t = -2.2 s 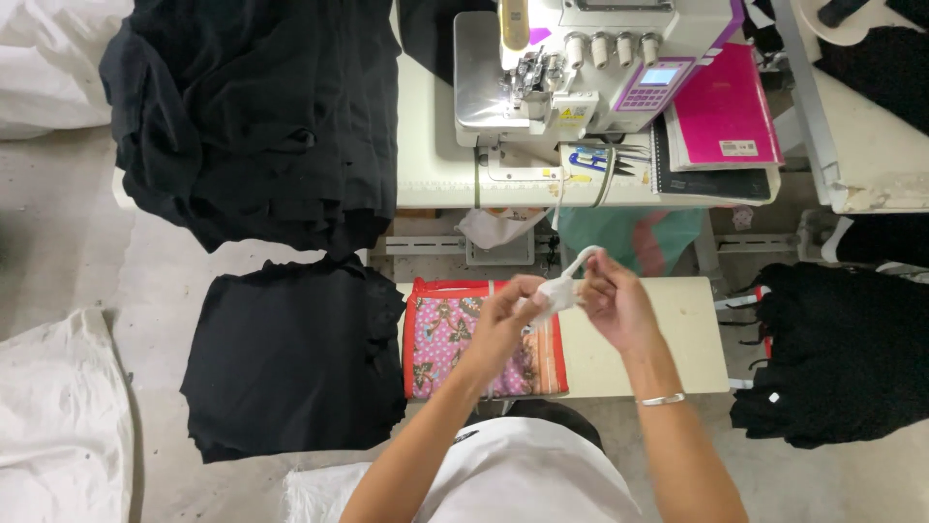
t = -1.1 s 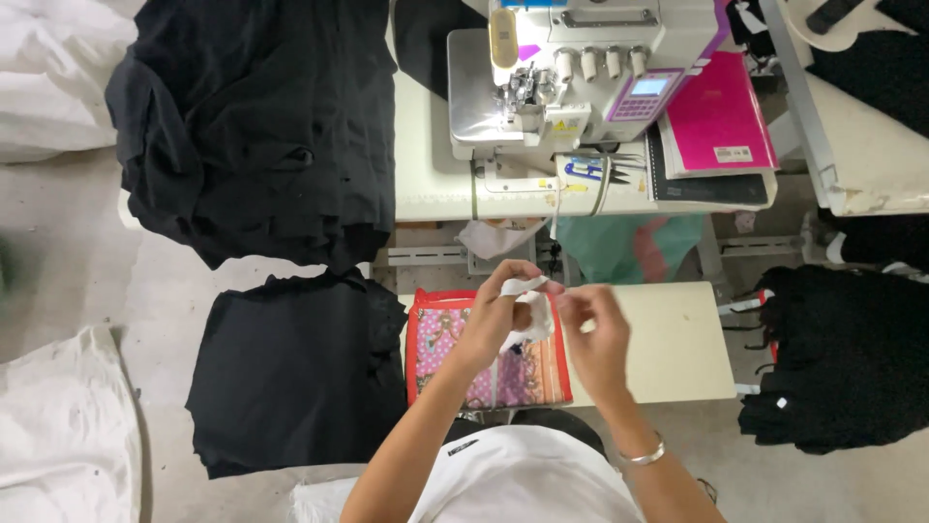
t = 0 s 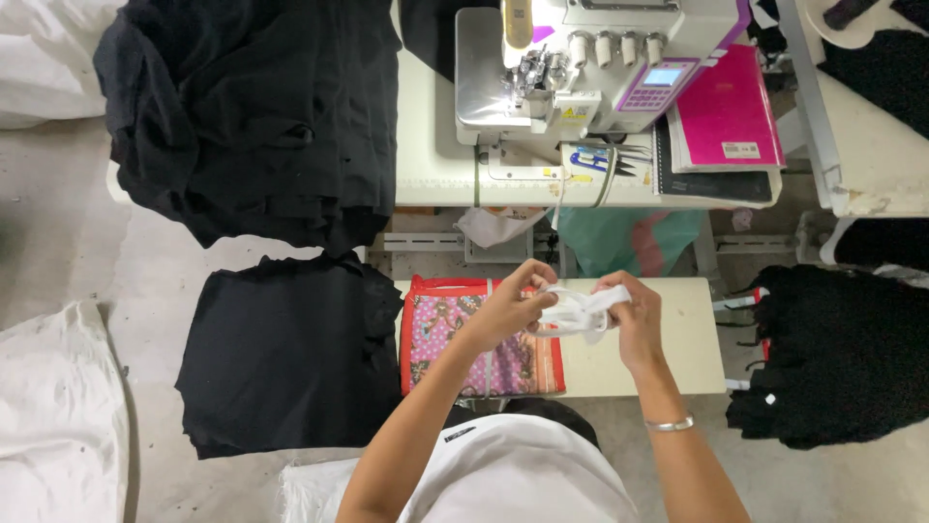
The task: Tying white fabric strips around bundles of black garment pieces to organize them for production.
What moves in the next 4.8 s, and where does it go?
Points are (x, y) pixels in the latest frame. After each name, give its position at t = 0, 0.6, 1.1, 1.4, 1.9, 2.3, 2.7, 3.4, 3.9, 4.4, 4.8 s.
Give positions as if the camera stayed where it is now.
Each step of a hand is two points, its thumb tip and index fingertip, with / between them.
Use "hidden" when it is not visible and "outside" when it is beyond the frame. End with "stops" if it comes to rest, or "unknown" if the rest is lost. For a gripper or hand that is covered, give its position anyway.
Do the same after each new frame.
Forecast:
knotted white fabric strip: (579, 309) (580, 324) (567, 314) (554, 308) (549, 312) (507, 295) (533, 294) (539, 296) (562, 302) (562, 307) (565, 300)
left hand: (556, 300)/(556, 282) (540, 291)/(553, 312) (559, 289)/(560, 302) (553, 280)/(554, 297) (533, 273)/(540, 289) (485, 266)/(492, 278) (532, 274)/(537, 286) (549, 313)/(549, 297) (561, 317)/(560, 300) (555, 307)/(562, 295) (560, 310)/(553, 304)
right hand: (605, 296)/(595, 291) (615, 286)/(607, 284) (580, 301)/(579, 273) (597, 317)/(593, 312) (582, 311)/(584, 297) (785, 284)/(763, 301) (678, 301)/(705, 298) (554, 298)/(556, 293) (584, 295)/(575, 284) (573, 296)/(571, 294) (594, 265)/(588, 265)

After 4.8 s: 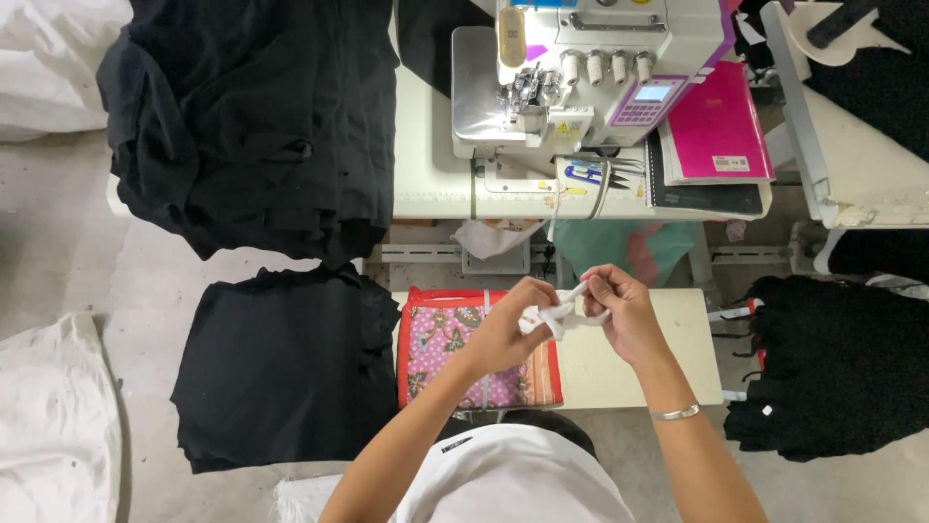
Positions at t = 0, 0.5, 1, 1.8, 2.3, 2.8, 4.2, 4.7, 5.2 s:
knotted white fabric strip: (560, 312) (569, 305) (545, 298) (575, 303) (575, 307) (560, 309) (576, 359) (567, 343) (574, 326)
left hand: (555, 323)/(548, 316) (559, 326)/(562, 327) (552, 320)/(549, 320) (557, 303)/(565, 273) (571, 328)/(561, 300) (560, 296)/(556, 279) (572, 335)/(574, 328) (569, 330)/(568, 331) (555, 329)/(561, 327)
right hand: (588, 278)/(582, 278) (570, 283)/(569, 280) (551, 289)/(552, 282) (588, 280)/(575, 274) (581, 303)/(583, 287) (574, 324)/(590, 295) (594, 342)/(581, 342) (578, 332)/(581, 325) (619, 302)/(610, 308)

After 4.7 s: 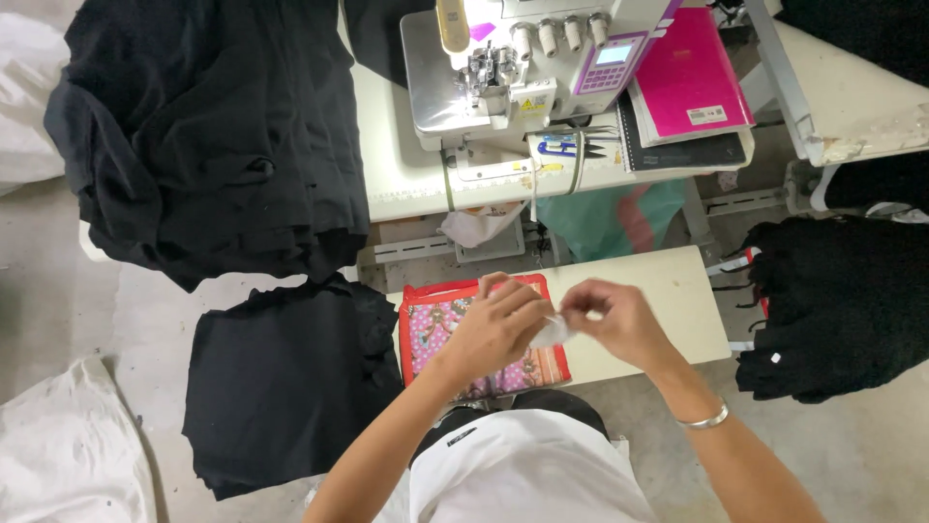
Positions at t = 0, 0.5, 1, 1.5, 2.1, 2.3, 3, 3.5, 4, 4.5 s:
knotted white fabric strip: (552, 330) (558, 310) (538, 337) (538, 332) (543, 322) (534, 313) (536, 294) (548, 273) (549, 306) (528, 307)
left hand: (550, 317)/(550, 318) (538, 317)/(544, 314) (535, 325)/(545, 324) (536, 309)/(548, 308) (529, 308)/(540, 301) (517, 297)/(529, 295) (522, 285)/(529, 277) (545, 286)/(529, 269) (517, 291)/(517, 293) (530, 292)/(524, 287)
right hand: (563, 316)/(565, 308) (601, 279)/(593, 286) (547, 318)/(539, 316) (546, 308)/(543, 302) (658, 256)/(669, 235) (796, 209)/(794, 224) (558, 278)/(555, 273) (551, 280)/(564, 259) (563, 294)/(567, 272) (549, 305)/(548, 284)

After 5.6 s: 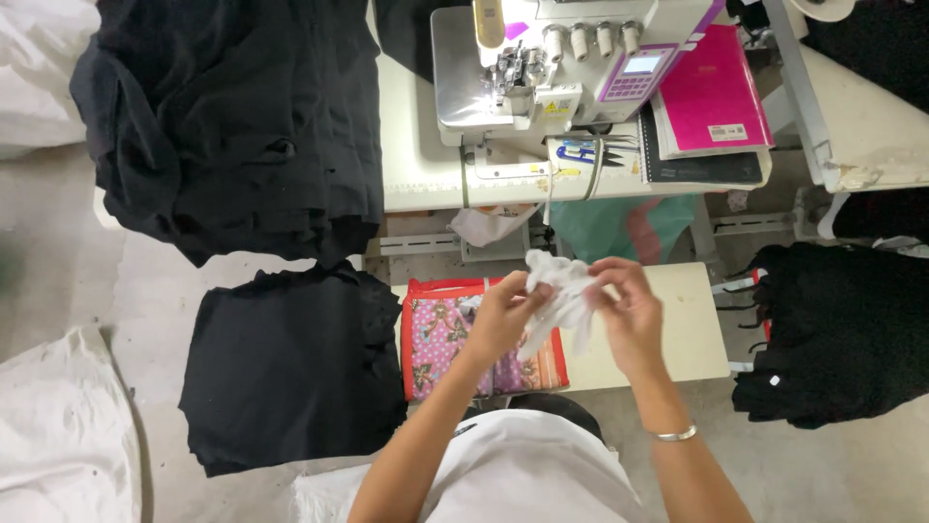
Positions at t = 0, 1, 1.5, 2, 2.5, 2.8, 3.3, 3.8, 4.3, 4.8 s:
knotted white fabric strip: (559, 295) (466, 276) (564, 276) (593, 279) (569, 288) (572, 299) (563, 343) (535, 351) (531, 442) (541, 350)
left hand: (558, 289)/(550, 293) (436, 253)/(439, 252) (515, 263)/(504, 272) (527, 284)/(526, 268) (546, 277)/(546, 285) (561, 325)/(561, 277) (585, 346)/(576, 339) (554, 352)/(545, 359) (546, 448)/(544, 449) (547, 381)/(543, 362)
right hand: (588, 285)/(595, 284) (841, 262)/(855, 282) (577, 279)/(577, 273) (613, 251)/(603, 270) (650, 249)/(640, 255) (652, 248)/(639, 235) (675, 219)/(678, 216) (812, 167)/(816, 173) (601, 451)/(611, 466) (677, 335)/(667, 327)

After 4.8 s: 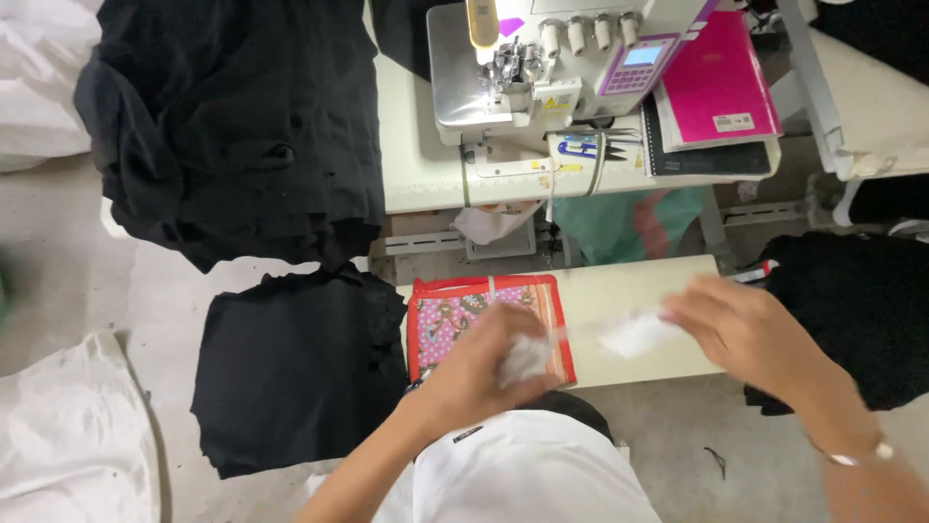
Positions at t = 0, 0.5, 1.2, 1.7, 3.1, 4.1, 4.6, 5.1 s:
knotted white fabric strip: (540, 352) (534, 333) (555, 325) (551, 330) (543, 332) (542, 344) (526, 346) (535, 354)
left hand: (545, 383)/(540, 365) (547, 352)/(537, 336) (552, 330)/(537, 319) (552, 314)/(553, 310) (547, 344)/(531, 336) (528, 341)/(528, 337) (531, 353)/(531, 350) (554, 358)/(546, 346)
right hand: (678, 333)/(668, 325) (556, 339)/(558, 328) (576, 327)/(581, 320) (579, 336)/(585, 323) (549, 351)/(547, 336) (542, 349)/(545, 336) (536, 374)/(549, 352) (557, 340)/(563, 343)

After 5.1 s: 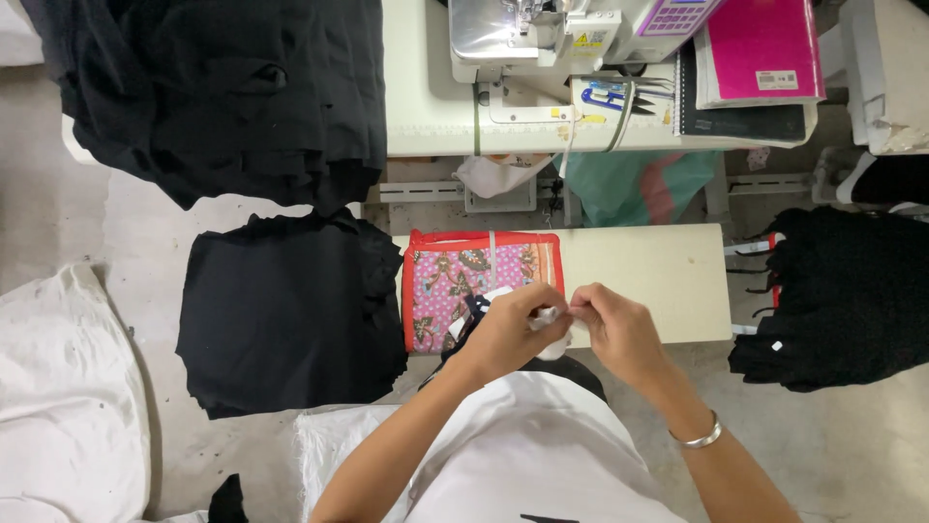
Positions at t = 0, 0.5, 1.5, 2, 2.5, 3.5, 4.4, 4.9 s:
knotted white fabric strip: (549, 320) (567, 329) (556, 324) (567, 301) (570, 294) (635, 323) (573, 308) (564, 329)
left hand: (569, 326)/(563, 313) (571, 344)/(563, 313) (559, 319)/(558, 308) (588, 325)/(575, 295) (608, 366)/(605, 361) (628, 324)/(641, 302) (578, 315)/(574, 296) (567, 341)/(573, 326)
right hand: (573, 307)/(579, 310) (601, 316)/(603, 302) (568, 317)/(573, 313) (584, 310)/(589, 298) (624, 281)/(629, 278) (644, 315)/(658, 308) (601, 305)/(601, 300) (577, 322)/(575, 315)

